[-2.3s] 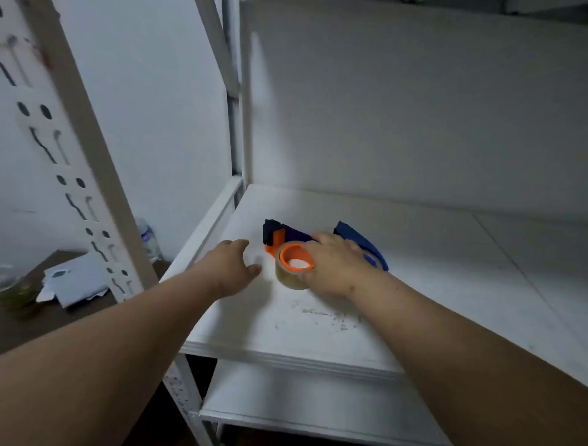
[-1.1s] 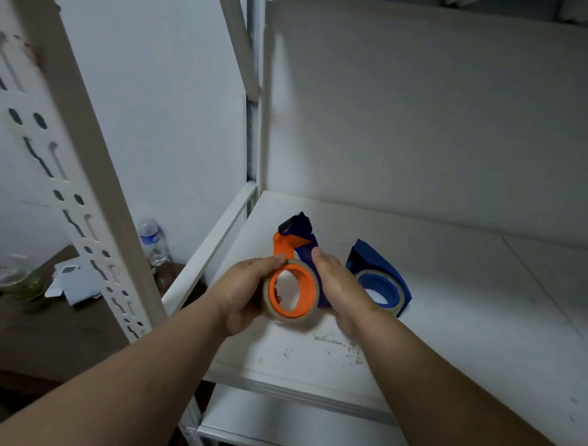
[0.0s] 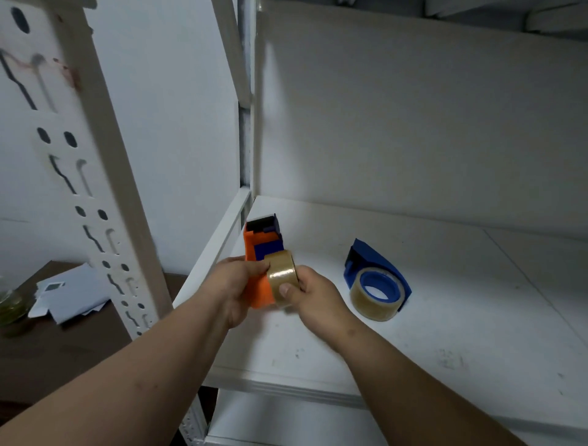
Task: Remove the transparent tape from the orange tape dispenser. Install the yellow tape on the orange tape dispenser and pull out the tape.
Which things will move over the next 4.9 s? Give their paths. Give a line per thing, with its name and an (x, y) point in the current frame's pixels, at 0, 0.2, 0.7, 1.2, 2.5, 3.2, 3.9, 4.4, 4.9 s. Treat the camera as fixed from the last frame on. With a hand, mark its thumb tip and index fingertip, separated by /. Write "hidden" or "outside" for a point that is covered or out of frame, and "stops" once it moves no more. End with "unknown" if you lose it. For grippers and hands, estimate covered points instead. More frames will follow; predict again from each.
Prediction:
orange tape dispenser: (263, 259) (250, 259) (251, 250) (300, 219) outside outside outside outside outside
brownish transparent tape roll: (282, 276) (312, 257) (310, 258) hidden hidden hidden hidden hidden (306, 259)
left hand: (265, 268)/(267, 263) (245, 261)/(242, 257) (243, 252)/(237, 246) (287, 222)/(285, 207) outside outside outside outside outside
right hand: (282, 283)/(277, 276) (313, 263)/(311, 249) (314, 282)/(303, 250) (307, 259)/(305, 242) outside outside outside outside outside

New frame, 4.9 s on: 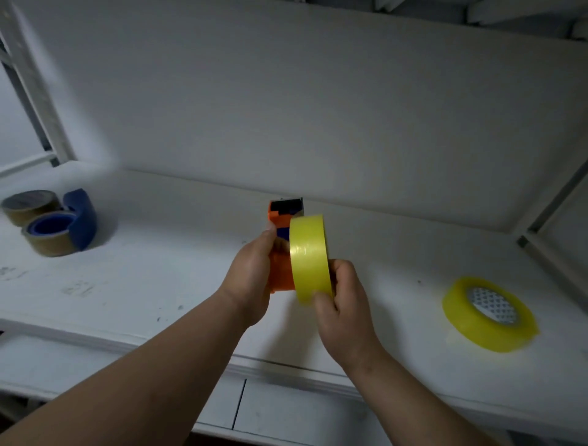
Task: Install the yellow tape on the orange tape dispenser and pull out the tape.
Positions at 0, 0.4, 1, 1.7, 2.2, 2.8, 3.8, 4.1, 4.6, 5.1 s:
orange tape dispenser: (282, 244) (213, 216) (98, 177) (44, 162) outside outside outside outside outside outside
yellow tape roll: (310, 257) (242, 250) (138, 233) (77, 219) (11, 218) (0, 207) outside outside outside outside
left hand: (272, 225)/(292, 245) (208, 226)/(200, 227) (104, 209)/(104, 202) (27, 215)/(42, 179) outside outside outside outside outside outside
right hand: (317, 293)/(314, 275) (234, 282)/(237, 266) (120, 276)/(131, 244) (46, 198)/(42, 200) outside outside outside outside outside outside

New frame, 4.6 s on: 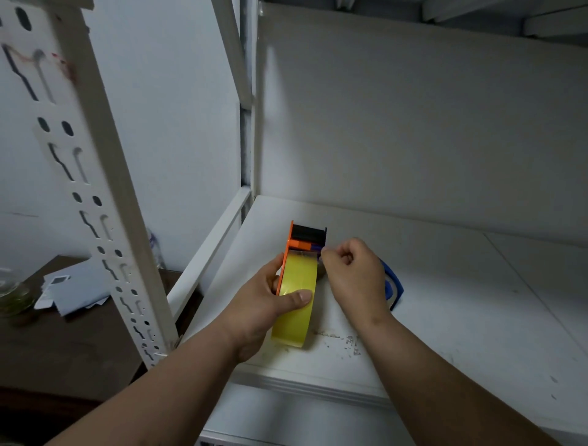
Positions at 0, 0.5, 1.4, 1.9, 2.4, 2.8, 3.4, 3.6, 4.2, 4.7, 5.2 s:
orange tape dispenser: (302, 246) (303, 247) (300, 246) (296, 243) stops
left hand: (313, 296)/(308, 255) (310, 293)/(297, 253) (312, 290)/(294, 235) (314, 288)/(291, 224) (313, 282)/(296, 225) (314, 285)/(296, 224) (312, 283)/(292, 229) (311, 282)/(289, 229) (307, 274)/(287, 237) (306, 272)/(290, 232) (305, 271)/(295, 235)
right hand: (325, 248)/(332, 258) (310, 254)/(313, 264) (312, 254)/(311, 253) (311, 256)/(309, 253) (309, 246)/(312, 247) (302, 241)/(307, 243) (304, 245)/(302, 234) (303, 246)/(304, 240) (307, 227)/(306, 229) (320, 240)/(315, 240) (303, 222)/(303, 220)

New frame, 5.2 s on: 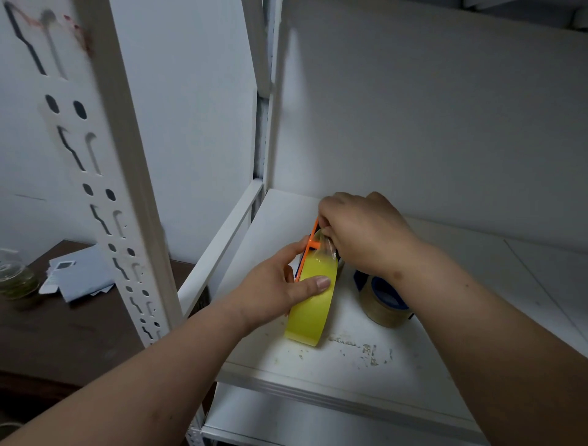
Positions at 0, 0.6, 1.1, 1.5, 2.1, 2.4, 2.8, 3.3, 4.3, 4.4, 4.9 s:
orange tape dispenser: (312, 244) (318, 241) (316, 244) (319, 241) (330, 245) (336, 245) (335, 247) (348, 249) (346, 251) stops
yellow tape roll: (311, 299) (313, 296) (313, 299) (312, 296) (319, 301) (318, 299) (316, 301) (324, 298) stops
left hand: (325, 276)/(314, 237) (328, 272)/(317, 235) (330, 278)/(318, 240) (331, 278)/(322, 242) (339, 269)/(333, 246) (334, 267)/(327, 254) (344, 258)/(320, 263) (362, 266)/(365, 248) (360, 276)/(331, 263) (364, 278)/(335, 261) (336, 256)/(322, 271)
right hand: (326, 223)/(327, 222) (339, 239)/(337, 242) (328, 236)/(338, 237) (336, 234)/(341, 233) (352, 235)/(355, 237) (365, 244)/(366, 244) (363, 250)/(363, 248) (375, 256)/(379, 258) (374, 240)/(376, 252) (376, 237)/(380, 251) (368, 237)/(370, 250)

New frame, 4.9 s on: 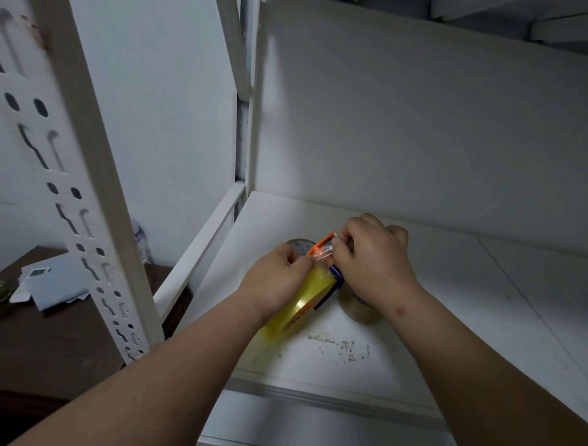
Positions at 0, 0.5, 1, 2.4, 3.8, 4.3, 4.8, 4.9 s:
orange tape dispenser: (322, 252) (317, 249) (324, 248) (321, 254) (311, 261) (308, 261) (304, 258) (303, 258)
yellow tape roll: (299, 298) (299, 296) (305, 296) (298, 293) (292, 303) (288, 301) (285, 296) (284, 297)
left hand: (313, 254)/(300, 270) (313, 252)/(294, 262) (324, 253)/(299, 262) (319, 268)/(312, 260) (317, 303)/(301, 282) (321, 293)/(288, 281) (299, 309)/(286, 274) (293, 303)/(283, 274)
right hand: (343, 235)/(345, 247) (334, 240)/(341, 251) (344, 238)/(352, 247) (341, 199)/(342, 217) (337, 202)/(347, 213) (339, 189)/(347, 201) (322, 178)/(331, 190) (319, 178)/(327, 189)

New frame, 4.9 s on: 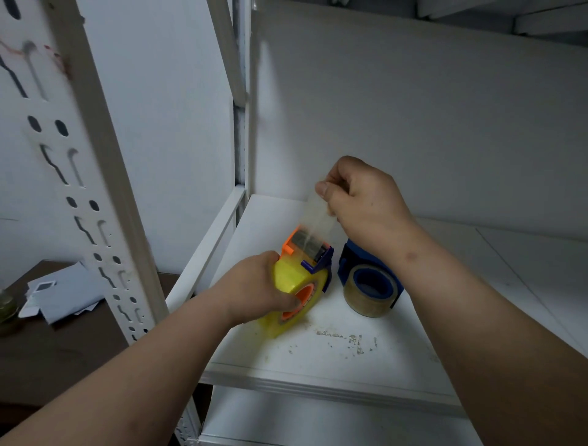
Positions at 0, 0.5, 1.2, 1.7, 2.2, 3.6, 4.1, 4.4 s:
orange tape dispenser: (308, 257) (306, 256) (288, 264) (282, 265) (276, 263) (283, 255) (287, 256) (288, 250)
yellow tape roll: (291, 295) (294, 292) (287, 298) (283, 300) (275, 300) (282, 295) (284, 295) (286, 291)
left hand: (301, 300)/(289, 273) (303, 293)/(291, 270) (279, 313)/(280, 275) (278, 314)/(278, 278) (277, 311)/(280, 274) (276, 302)/(272, 268) (276, 303)/(276, 269) (285, 289)/(274, 265)
right hand: (320, 178)/(327, 189) (329, 173)/(338, 185) (313, 235)/(319, 250) (303, 244)/(309, 258) (293, 259)/(280, 235) (296, 289)/(291, 237) (298, 294)/(292, 232) (300, 285)/(294, 238)

